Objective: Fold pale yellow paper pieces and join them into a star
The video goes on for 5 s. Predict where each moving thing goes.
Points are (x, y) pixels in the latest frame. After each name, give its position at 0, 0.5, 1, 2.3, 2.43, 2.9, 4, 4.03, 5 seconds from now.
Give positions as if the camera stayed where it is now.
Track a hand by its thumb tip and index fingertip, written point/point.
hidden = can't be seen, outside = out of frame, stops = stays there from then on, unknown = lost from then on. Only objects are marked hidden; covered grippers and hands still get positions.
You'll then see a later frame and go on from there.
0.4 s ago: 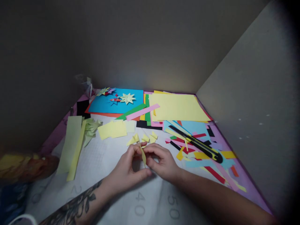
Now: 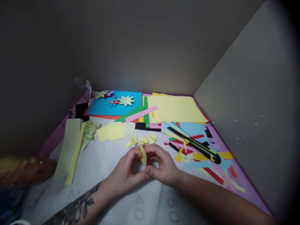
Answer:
pale yellow paper square: hidden hidden hidden hidden hidden (140, 158) (103, 130) (107, 132) (106, 134)
left hand: (149, 172)/(145, 160) (149, 171)/(143, 159) (141, 168)/(141, 156) (137, 171)/(145, 155) (141, 177)/(147, 157) (141, 175)/(147, 148) (110, 133)/(102, 124) (108, 132)/(99, 123) (137, 161)/(137, 157)
right hand: (146, 173)/(143, 154) (148, 175)/(144, 158) (155, 162)/(144, 160) (148, 163)/(140, 157) (148, 164)/(138, 155) (148, 161)/(140, 157) (144, 167)/(142, 158) (144, 166)/(142, 156) (156, 164)/(149, 166)

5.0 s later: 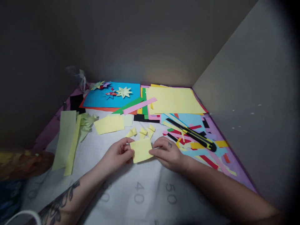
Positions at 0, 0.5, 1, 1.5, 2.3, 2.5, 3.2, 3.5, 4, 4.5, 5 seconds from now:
left hand: (136, 151)/(136, 148) (138, 160)/(142, 155) (138, 165)/(142, 165) (134, 160)/(136, 161) (133, 152)/(132, 159) (133, 152)/(131, 159) (138, 156)/(138, 154) (141, 166)/(142, 157) (134, 165)/(135, 160) (135, 163)/(137, 150) (141, 168)/(146, 163)
right hand: (155, 153)/(149, 155) (155, 156)/(150, 160) (149, 161)/(146, 162) (150, 157)/(148, 158) (152, 150)/(153, 155) (151, 150)/(154, 155) (151, 150)/(154, 153) (151, 149)/(154, 153) (151, 158)/(145, 159) (149, 155)/(143, 151) (150, 161)/(149, 163)

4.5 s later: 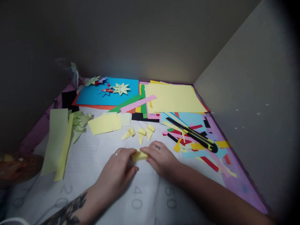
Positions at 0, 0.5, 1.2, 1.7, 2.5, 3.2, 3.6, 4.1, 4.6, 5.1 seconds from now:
left hand: (132, 166)/(135, 152) (139, 171)/(144, 166) (138, 171)/(143, 166) (138, 172)/(142, 166) (140, 171)/(142, 168) (140, 172)/(143, 164) (140, 172)/(143, 163) (140, 172)/(142, 164) (135, 167)/(139, 164) (132, 164)/(137, 162)
right hand: (148, 157)/(141, 153) (149, 163)/(148, 165) (151, 158)/(146, 160) (151, 157)/(149, 160) (146, 151)/(146, 155) (146, 150)/(146, 154) (151, 150)/(153, 150) (151, 150)/(153, 149) (150, 163)/(143, 164) (151, 159)/(144, 156)

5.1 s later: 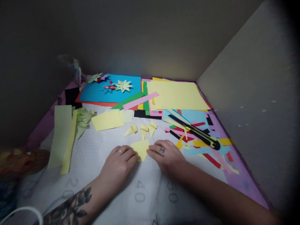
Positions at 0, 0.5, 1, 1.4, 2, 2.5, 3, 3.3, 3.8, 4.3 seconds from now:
pale yellow paper square: (141, 149) (142, 149) (143, 149) (143, 148) (144, 148) (142, 148) (141, 148) (144, 150) (150, 153) (151, 151)
left hand: (135, 159)/(139, 158) (136, 156)/(139, 157) (136, 150)/(135, 155) (137, 150)/(135, 154) (137, 150)/(136, 154) (132, 145)/(134, 144) (130, 148)/(135, 146) (130, 153)/(138, 151) (134, 153)/(140, 149) (144, 154)/(139, 156)
right hand: (153, 155)/(147, 152) (150, 162)/(145, 161) (151, 161)/(145, 159) (151, 161)/(143, 159) (149, 162)/(143, 160) (144, 170)/(138, 157) (144, 166)/(140, 156) (156, 169)/(156, 166) (161, 162)/(155, 161) (149, 158)/(150, 143)

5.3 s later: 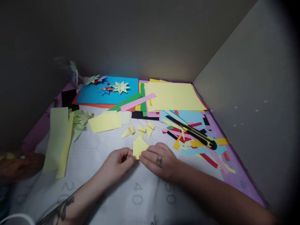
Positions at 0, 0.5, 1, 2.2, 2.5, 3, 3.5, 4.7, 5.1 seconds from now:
left hand: (135, 157)/(130, 165) (134, 166)/(143, 163) (134, 169)/(144, 166) (137, 167)/(142, 164) (137, 170)/(142, 166) (140, 176)/(142, 170) (140, 178)/(141, 176) (130, 160)/(135, 158) (133, 162)/(141, 161)
right hand: (146, 162)/(139, 162) (146, 158)/(143, 161) (147, 151)/(146, 156) (147, 151)/(147, 153) (152, 146)/(154, 145) (151, 158)/(143, 161) (162, 149)/(154, 151) (155, 161)/(142, 159) (152, 160)/(141, 157)

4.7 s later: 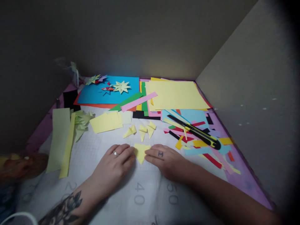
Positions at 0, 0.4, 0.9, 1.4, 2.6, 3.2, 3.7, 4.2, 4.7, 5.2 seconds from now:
pale yellow paper square: (141, 153) (142, 152) (140, 153) (140, 153) (139, 152) (138, 152) (138, 153) (139, 149) (134, 148) (132, 152)
left hand: (131, 161)/(137, 158) (135, 163)/(142, 161) (135, 158)/(140, 159) (138, 152)/(137, 156) (132, 148)/(131, 149) (128, 146)/(126, 150) (128, 146)/(128, 146) (135, 152)/(133, 154) (134, 151)/(129, 142) (127, 153)/(131, 154)
right hand: (157, 161)/(144, 159) (153, 160)/(142, 158) (152, 162)/(141, 162) (151, 166)/(142, 166) (152, 168)/(142, 166) (152, 172)/(145, 176) (150, 174)/(142, 166) (149, 171)/(142, 161) (144, 150)/(145, 156) (151, 152)/(148, 155)

